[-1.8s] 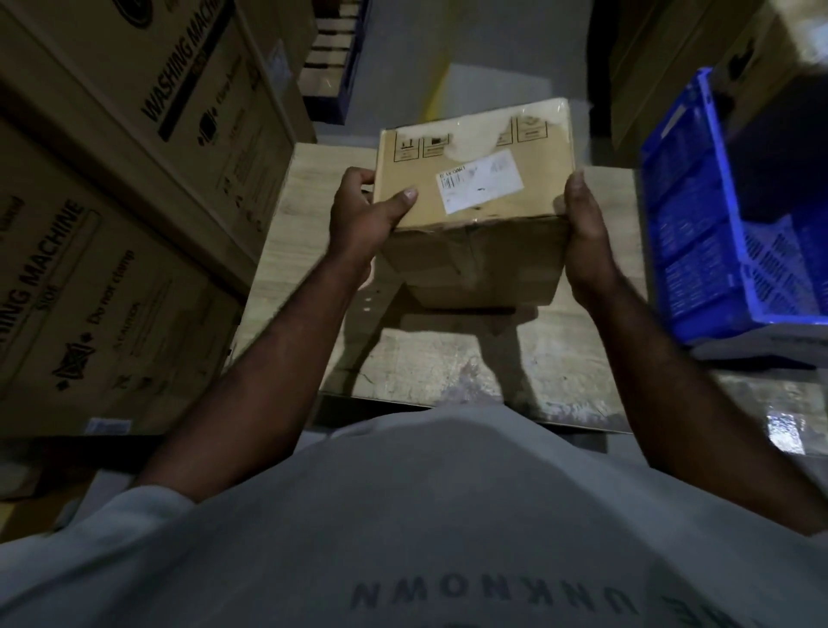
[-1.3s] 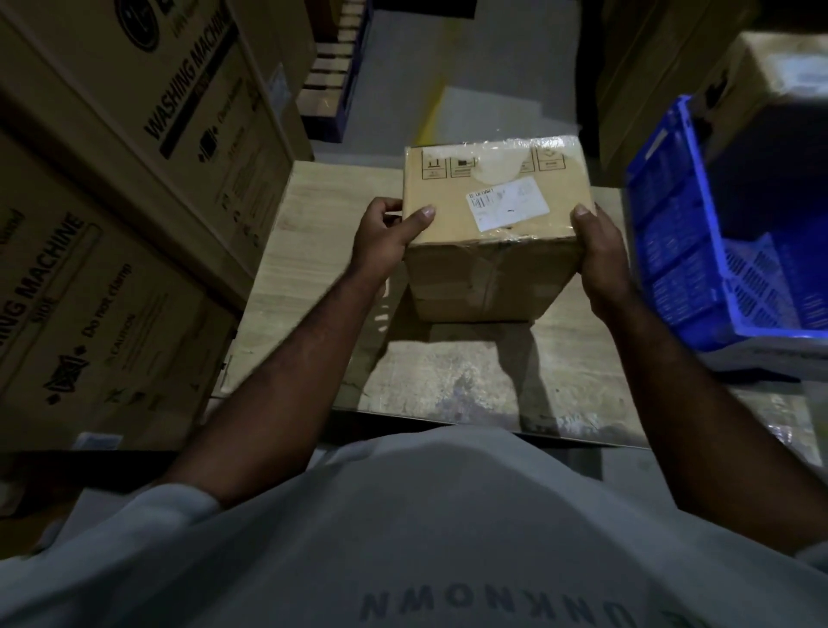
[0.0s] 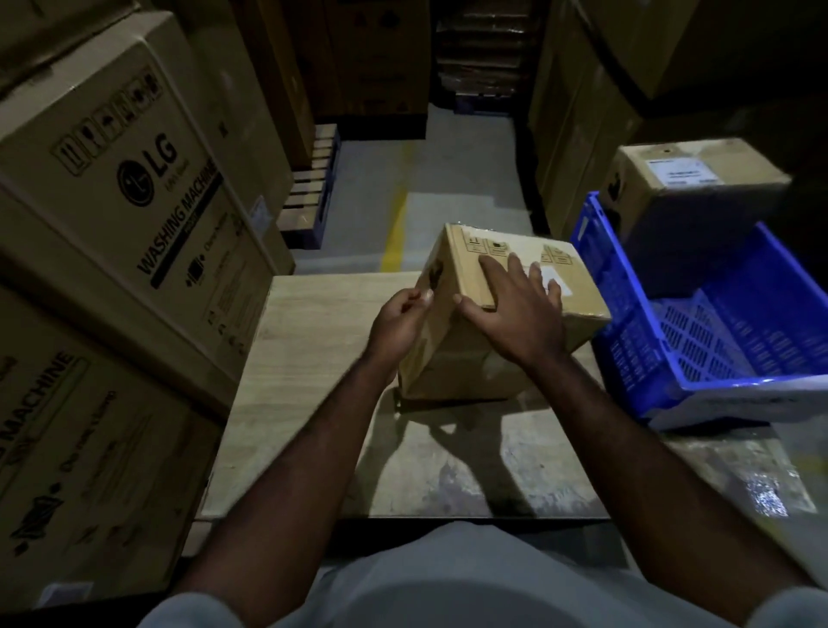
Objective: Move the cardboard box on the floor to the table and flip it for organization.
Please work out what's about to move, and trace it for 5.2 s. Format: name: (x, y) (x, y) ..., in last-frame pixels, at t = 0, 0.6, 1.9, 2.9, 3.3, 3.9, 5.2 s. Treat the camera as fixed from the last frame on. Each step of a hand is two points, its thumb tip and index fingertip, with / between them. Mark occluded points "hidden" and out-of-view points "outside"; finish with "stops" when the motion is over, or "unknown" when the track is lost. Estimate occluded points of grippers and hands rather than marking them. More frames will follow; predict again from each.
small PICO cardboard box: (498, 315) (504, 309) (471, 325) (435, 309) (399, 302) (414, 312) (431, 363)
left hand: (429, 289)/(433, 297) (430, 328)/(437, 339) (495, 358)/(492, 301) (430, 308)/(375, 264) (365, 300)/(318, 287) (360, 301)/(348, 320) (402, 418)/(371, 371)
right hand: (459, 295)/(483, 258) (568, 273)/(567, 245) (557, 287)/(516, 297) (516, 351)/(505, 360) (461, 332)/(458, 335) (474, 311)/(498, 285) (467, 411)/(481, 381)

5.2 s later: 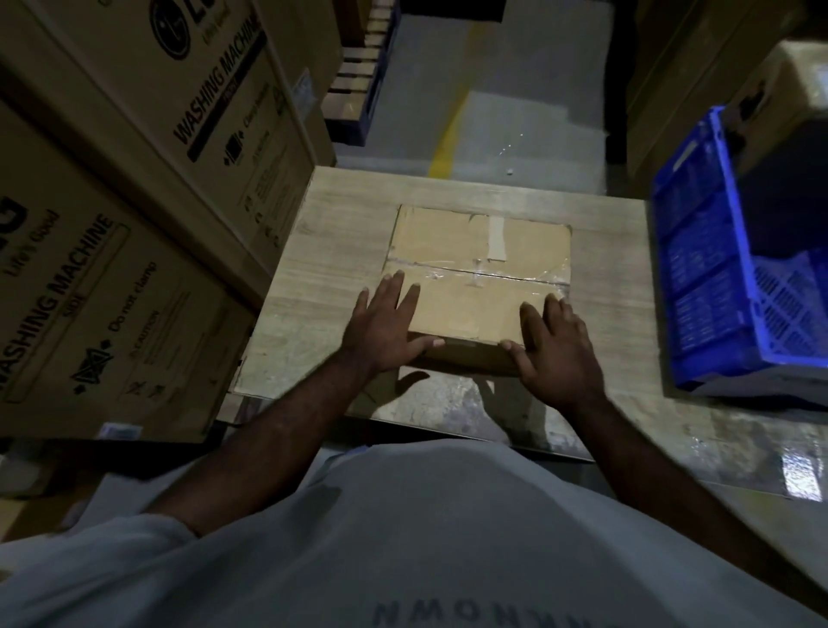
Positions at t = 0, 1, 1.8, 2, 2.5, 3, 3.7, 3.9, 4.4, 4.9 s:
left hand: (439, 337)/(412, 283) (452, 311)/(417, 262) (455, 287)/(431, 242) (454, 295)/(432, 242) (428, 331)/(413, 272) (404, 337)/(372, 289) (399, 243)/(369, 270) (400, 226)/(365, 251) (430, 295)/(404, 250) (445, 334)/(411, 264)
right hand: (510, 341)/(530, 313) (515, 311)/(536, 291) (515, 275)/(539, 241) (517, 275)/(540, 242) (528, 302)/(557, 276) (513, 358)/(545, 298) (563, 274)/(600, 225) (553, 274)/(588, 223) (517, 302)/(548, 262) (495, 327)/(528, 292)

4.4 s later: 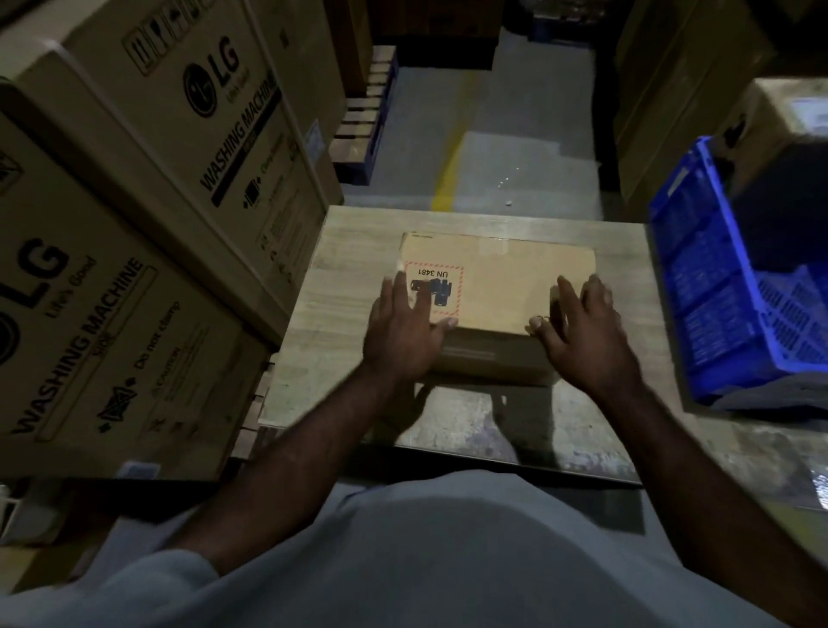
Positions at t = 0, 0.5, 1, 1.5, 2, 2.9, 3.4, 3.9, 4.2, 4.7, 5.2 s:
small PICO cardboard box: (494, 304) (494, 304) (494, 304) (494, 304) (494, 304) (490, 304) (494, 322) (483, 340) stops
left hand: (451, 320)/(423, 279) (467, 356)/(430, 292) (478, 301)/(440, 272) (472, 276)/(440, 230) (468, 273)/(439, 230) (416, 358)/(397, 326) (435, 322)/(392, 301) (449, 351)/(416, 316) (459, 371)/(427, 326) (471, 397)/(428, 333) (462, 350)/(428, 307)
right hand: (534, 323)/(560, 285) (515, 347)/(543, 313) (520, 301)/(544, 298) (531, 270)/(558, 239) (533, 271)/(558, 237) (552, 352)/(576, 334) (568, 317)/(600, 292) (537, 345)/(562, 314) (512, 383)/(527, 346) (509, 397)/(529, 357) (518, 350)/(538, 316)

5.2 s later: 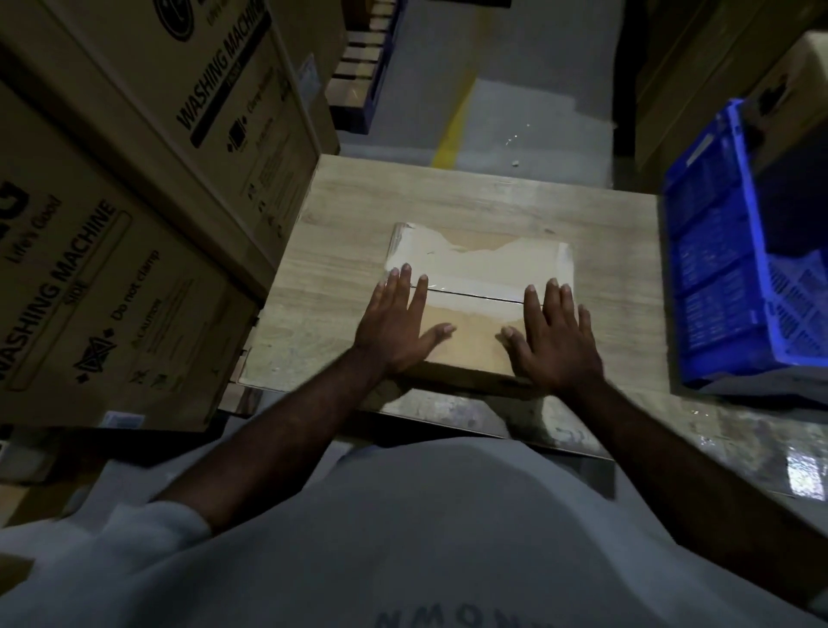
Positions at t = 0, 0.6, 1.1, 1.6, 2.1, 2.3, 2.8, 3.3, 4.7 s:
small PICO cardboard box: (477, 308) (477, 308) (477, 308) (477, 308) (476, 309) (485, 313) (484, 295) stops
left hand: (451, 323)/(419, 274) (455, 279)/(421, 238) (457, 281)/(422, 235) (415, 330)/(402, 290) (424, 362)/(395, 296) (426, 296)/(381, 250) (420, 234)/(389, 213) (455, 313)/(411, 258) (462, 265)/(420, 211)
right hand: (509, 326)/(534, 290) (505, 284)/(537, 249) (502, 285)/(537, 248) (525, 321)/(552, 290) (524, 372)/(553, 313) (566, 317)/(587, 281) (547, 277)/(581, 234) (509, 345)/(544, 297) (526, 258)/(560, 225)

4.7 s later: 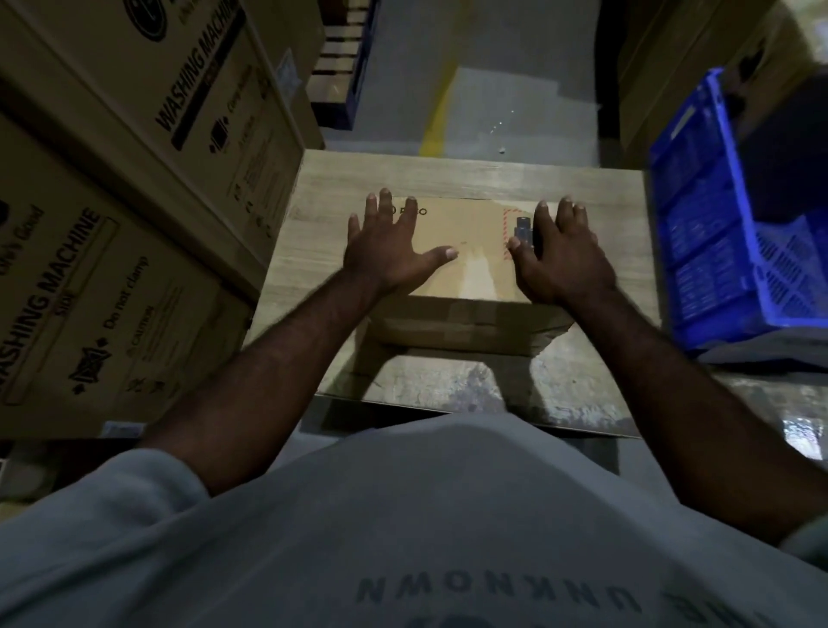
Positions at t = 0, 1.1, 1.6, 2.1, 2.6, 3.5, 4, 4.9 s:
small PICO cardboard box: (471, 272) (477, 222) (539, 230) (537, 229) (537, 229) (537, 229) (537, 232) (560, 211)
left hand: (452, 248)/(407, 197) (533, 281)/(548, 188) (532, 291)/(523, 209) (536, 305)/(501, 218) (557, 236)/(507, 168) (524, 191)/(480, 143) (439, 228)/(454, 239) (458, 214)/(447, 206)
right hand: (516, 237)/(548, 202) (566, 234)/(540, 247) (666, 213)/(671, 189) (572, 264)/(608, 216) (579, 211)/(605, 172) (579, 168)/(603, 132) (512, 251)/(534, 190) (663, 205)/(686, 167)

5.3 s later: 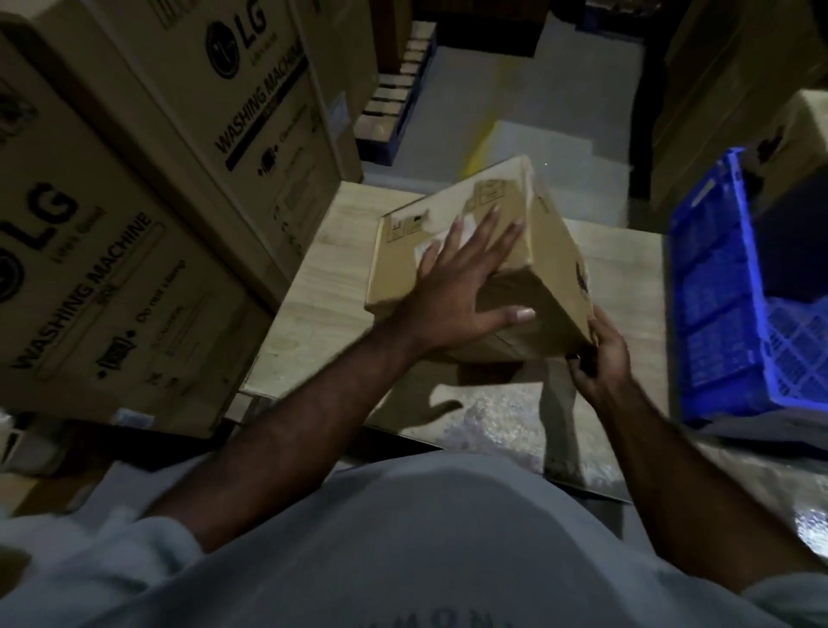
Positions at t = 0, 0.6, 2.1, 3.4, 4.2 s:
small PICO cardboard box: (483, 265) (571, 276) (565, 277) (497, 286) (475, 284)
left hand: (528, 309)/(514, 219) (525, 338)/(547, 266) (564, 247)/(524, 197) (443, 264)/(418, 263) (439, 308)/(413, 298)
right hand: (582, 320)/(573, 305) (706, 271)/(660, 264) (598, 229)/(619, 198) (497, 391)/(504, 360) (533, 269)/(544, 253)

